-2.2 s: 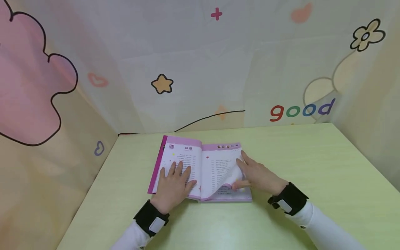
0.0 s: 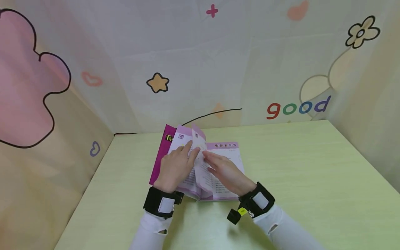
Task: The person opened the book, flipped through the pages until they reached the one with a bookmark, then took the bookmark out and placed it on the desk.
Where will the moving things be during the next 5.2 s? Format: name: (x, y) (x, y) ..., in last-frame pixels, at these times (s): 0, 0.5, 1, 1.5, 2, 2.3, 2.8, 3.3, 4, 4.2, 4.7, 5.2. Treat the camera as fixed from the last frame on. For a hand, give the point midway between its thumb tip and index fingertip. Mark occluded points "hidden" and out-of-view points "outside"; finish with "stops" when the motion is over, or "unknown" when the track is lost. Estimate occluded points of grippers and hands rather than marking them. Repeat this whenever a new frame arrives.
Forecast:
left hand: (199, 145) (202, 152) (211, 159) (209, 159) (206, 159) (205, 161) (204, 162) (200, 166) (194, 166) stops
right hand: (207, 152) (202, 160) (203, 160) (203, 159) (207, 155) (210, 152) (217, 155) (224, 162) (237, 173) (239, 173) stops

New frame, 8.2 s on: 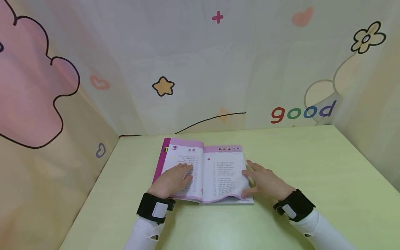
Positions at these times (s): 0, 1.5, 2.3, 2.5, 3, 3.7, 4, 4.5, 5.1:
left hand: (196, 169) (201, 163) (200, 158) (199, 158) (206, 166) (212, 173) (214, 173) (214, 174) (211, 171)
right hand: (242, 181) (218, 158) (203, 171) (202, 174) (200, 180) (201, 184) (201, 185) (203, 187) (207, 181)

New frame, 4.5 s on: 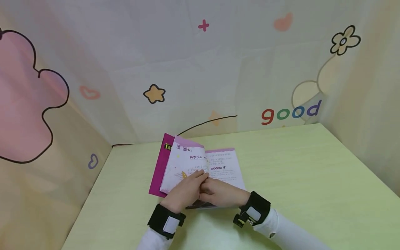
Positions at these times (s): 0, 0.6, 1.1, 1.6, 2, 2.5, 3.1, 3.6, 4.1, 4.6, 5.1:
left hand: (208, 178) (206, 175) (200, 174) (195, 172) (195, 172) (190, 172) stops
right hand: (198, 191) (202, 185) (208, 172) (215, 162) (218, 161) (218, 162) (217, 163) (215, 163) (208, 168) (203, 177) (204, 178)

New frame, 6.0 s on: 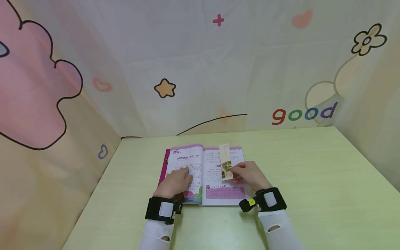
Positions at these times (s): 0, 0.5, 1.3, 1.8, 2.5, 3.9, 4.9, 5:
cream paper bookmark: (226, 162) (246, 161) (266, 165) stops
left hand: (195, 171) (195, 170) (194, 170) (194, 170) (193, 170) (192, 166) (200, 161) (201, 159)
right hand: (231, 167) (250, 165) (268, 170) (271, 172) (273, 173) (271, 168) (266, 161) (264, 161)

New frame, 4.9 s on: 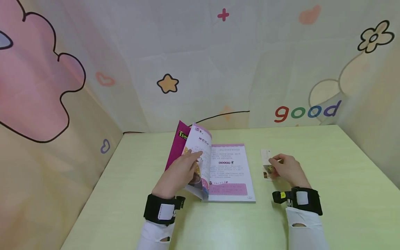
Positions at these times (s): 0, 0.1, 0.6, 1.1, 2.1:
magenta paperback book: (211, 170) (211, 170) (215, 170) (213, 170) (225, 171)
left hand: (203, 158) (203, 155) (202, 148) (190, 141) (214, 143)
right hand: (268, 159) (266, 158) (261, 156) stops

